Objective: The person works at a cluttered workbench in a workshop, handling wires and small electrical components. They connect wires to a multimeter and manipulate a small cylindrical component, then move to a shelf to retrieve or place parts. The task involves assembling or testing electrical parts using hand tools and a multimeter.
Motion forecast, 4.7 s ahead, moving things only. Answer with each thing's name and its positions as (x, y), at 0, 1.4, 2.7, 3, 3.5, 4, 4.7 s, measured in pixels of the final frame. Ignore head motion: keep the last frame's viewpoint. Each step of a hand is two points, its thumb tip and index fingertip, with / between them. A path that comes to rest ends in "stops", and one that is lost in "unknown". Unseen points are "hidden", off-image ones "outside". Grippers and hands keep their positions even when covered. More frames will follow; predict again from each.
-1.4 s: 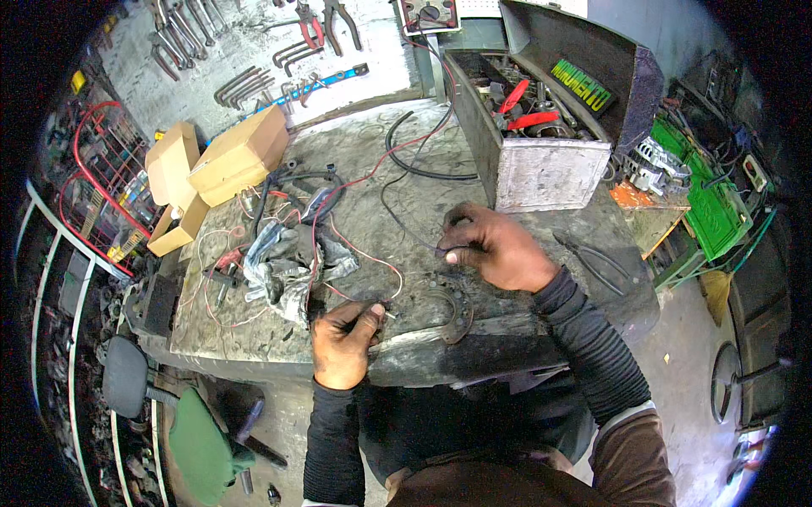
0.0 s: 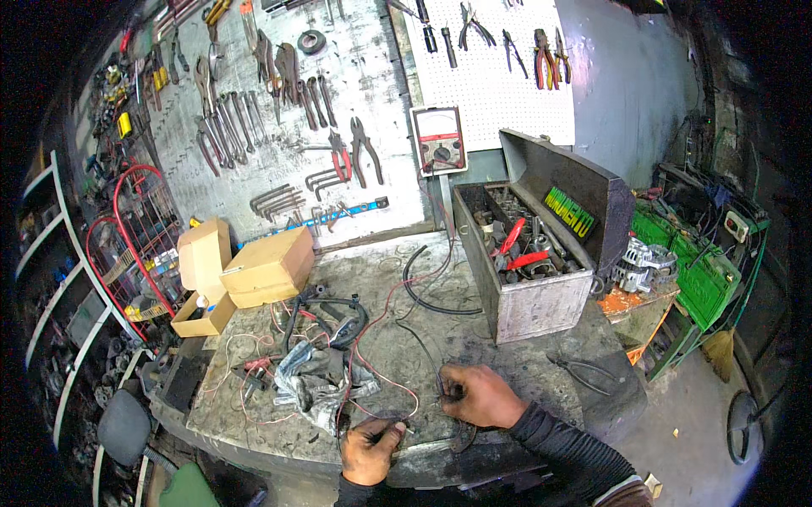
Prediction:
black multimeter probe with lead: (452, 392) (475, 401) (485, 431) (486, 431) (487, 430) (453, 439) hidden
red multimeter probe with lead: (391, 427) (392, 427) (392, 421) (393, 423) (392, 421) (392, 422) (371, 422)
left hand: (400, 424)/(396, 431) (400, 426)/(397, 430) (399, 419)/(397, 432) (399, 421)/(397, 431) (399, 420)/(401, 429) (400, 421)/(396, 432) (382, 419)/(383, 418)
right hand: (443, 406)/(442, 378) (469, 411)/(472, 392) (485, 444)/(474, 429) (481, 441)/(474, 432) (486, 440)/(478, 427) (481, 447)/(454, 436) (477, 423)/(477, 406)

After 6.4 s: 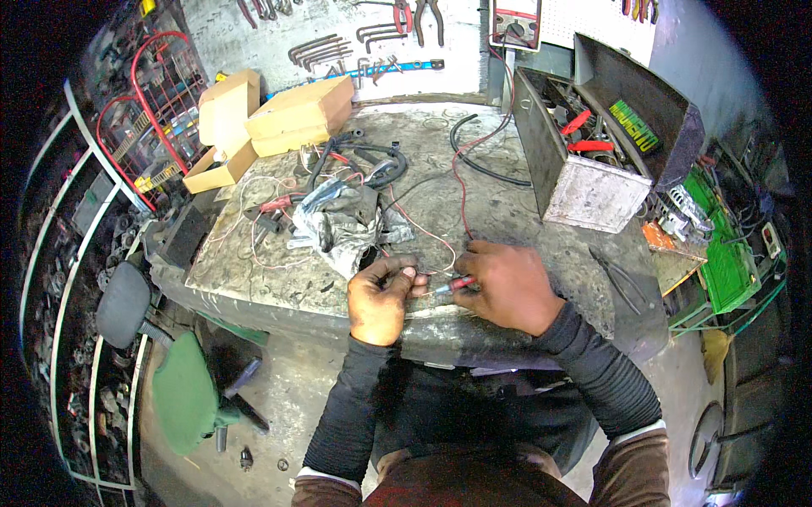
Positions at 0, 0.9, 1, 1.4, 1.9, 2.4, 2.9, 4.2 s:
black multimeter probe with lead: (403, 273) (417, 281) stops
red multimeter probe with lead: (457, 284) (517, 233) (497, 256) (498, 254) (495, 252) (484, 255) (523, 231) (519, 263)
left hand: (411, 269)/(415, 261) (426, 284)/(426, 273) (427, 284)/(427, 274) (426, 286)/(425, 277) (428, 286)/(427, 279) (427, 287)/(426, 282) stops
right hand: (459, 297)/(469, 278) (525, 250)/(508, 228) (518, 257)/(501, 238) (502, 259)/(508, 252) (502, 255)/(509, 252) (490, 255)/(498, 252) (528, 251)/(532, 244) (527, 271)/(531, 267)

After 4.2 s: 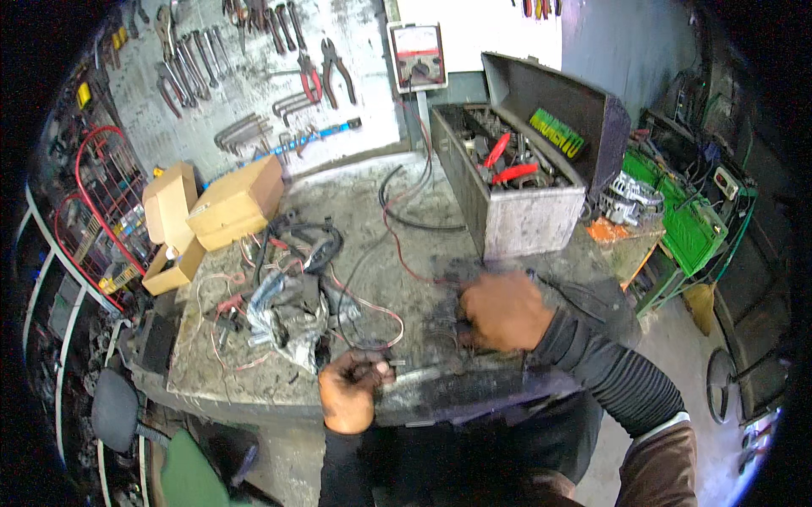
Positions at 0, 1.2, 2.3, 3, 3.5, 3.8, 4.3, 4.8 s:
black multimeter probe with lead: (374, 365) (370, 365) (403, 328) (396, 335) (388, 344) (370, 352) (380, 357) (381, 361)
red multimeter probe with lead: (467, 317) (482, 351) (493, 329) (482, 364) (480, 352) (454, 327) (439, 330) (432, 338)
curved metal rectifier plate: (464, 335) (465, 338) (452, 325) (438, 333) (431, 351) (429, 353) (432, 355) (432, 360)
left hand: (381, 363)/(379, 360) (377, 364)/(375, 360) (420, 327)/(420, 320) (415, 331)/(416, 326) (406, 341)/(401, 328) (406, 347)/(400, 328) stops
right hand: (477, 322)/(480, 316) (495, 360)/(474, 349) (483, 337)/(476, 311) (471, 364)/(463, 337) (475, 365)/(460, 337) (452, 332)/(447, 318) (441, 336)/(440, 324) (425, 349)/(434, 332)

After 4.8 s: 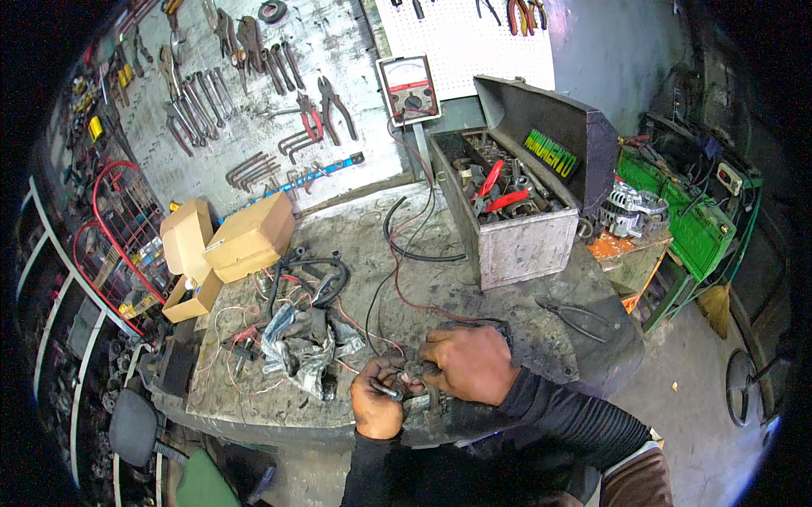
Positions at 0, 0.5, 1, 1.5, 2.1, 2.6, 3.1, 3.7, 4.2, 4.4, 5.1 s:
black multimeter probe with lead: (384, 389) (381, 387) (389, 401) (394, 398) (382, 391) (389, 390) (386, 398) (381, 400) (388, 396) (386, 398) (401, 383)
red multimeter probe with lead: (431, 368) (461, 375) (455, 380) (448, 382) (444, 381) (447, 382) (452, 382) (458, 376) (451, 381) stops
right hand: (425, 378)/(434, 362) (466, 381)/(462, 370) (460, 385)/(466, 378) (457, 392)/(462, 380) (457, 389)/(460, 379) (455, 390)/(463, 377) (461, 383)/(460, 374) (455, 384)/(460, 374) (450, 394)/(455, 380) stops

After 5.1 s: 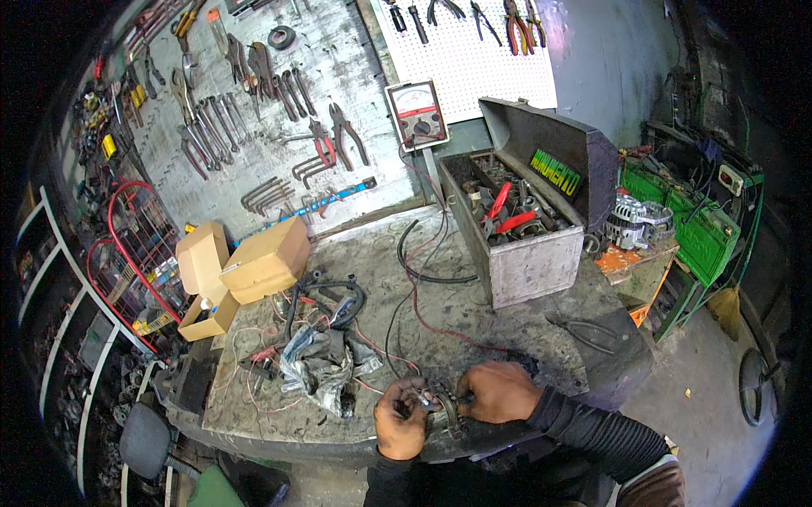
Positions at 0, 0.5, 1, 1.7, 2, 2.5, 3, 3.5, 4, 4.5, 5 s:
black multimeter probe with lead: (416, 399) (412, 405) (408, 405) (390, 397) (394, 395) (404, 397) (406, 392) (406, 392) (404, 398) stops
red multimeter probe with lead: (464, 398) (467, 395) (470, 392) (472, 429) (475, 428) (468, 429) (470, 430) (470, 433) (468, 437) (481, 398) (466, 398)
right hand: (465, 408)/(471, 395) (470, 406)/(478, 392) (464, 409)/(477, 391) (480, 440)/(462, 425) (480, 443)/(464, 425) (471, 448)/(456, 427) (477, 449)/(458, 426) (475, 442)/(462, 428) (474, 445)/(459, 430) (481, 401)/(478, 391) (468, 405)/(476, 400)

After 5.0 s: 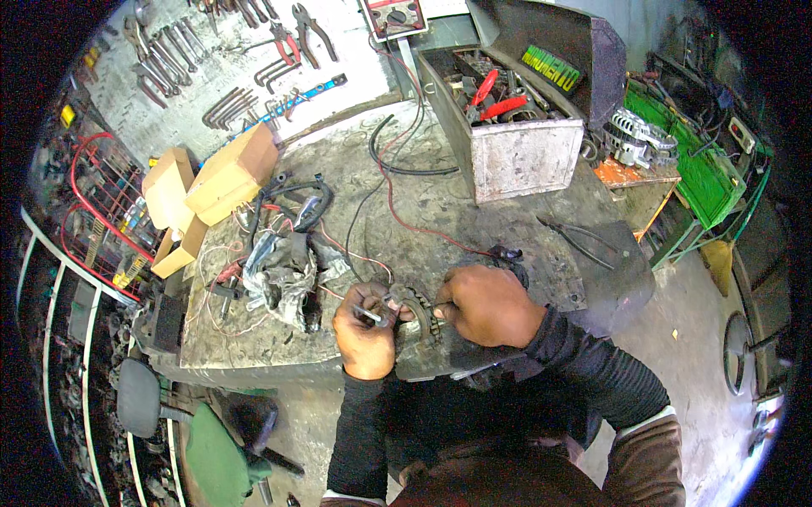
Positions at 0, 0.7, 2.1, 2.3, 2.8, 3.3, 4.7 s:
black multimeter probe with lead: (369, 313) (380, 309) (422, 212) (455, 129) (463, 84) (535, 235) (441, 279)
red multimeter probe with lead: (443, 308) (443, 312) (403, 202) (392, 145) (401, 108) (294, 282) (386, 303)
left hand: (396, 302)/(389, 296) (393, 304)/(389, 299) (454, 223)/(464, 189) (444, 162)/(451, 103) (394, 137)/(424, 83) (293, 290)/(295, 273) (399, 301)/(401, 281)
right hand: (446, 317)/(454, 311) (446, 321)/(455, 311) (444, 207)/(437, 177) (474, 155)/(468, 116) (470, 129)/(455, 105) (521, 246)/(518, 226) (430, 295)/(443, 281)

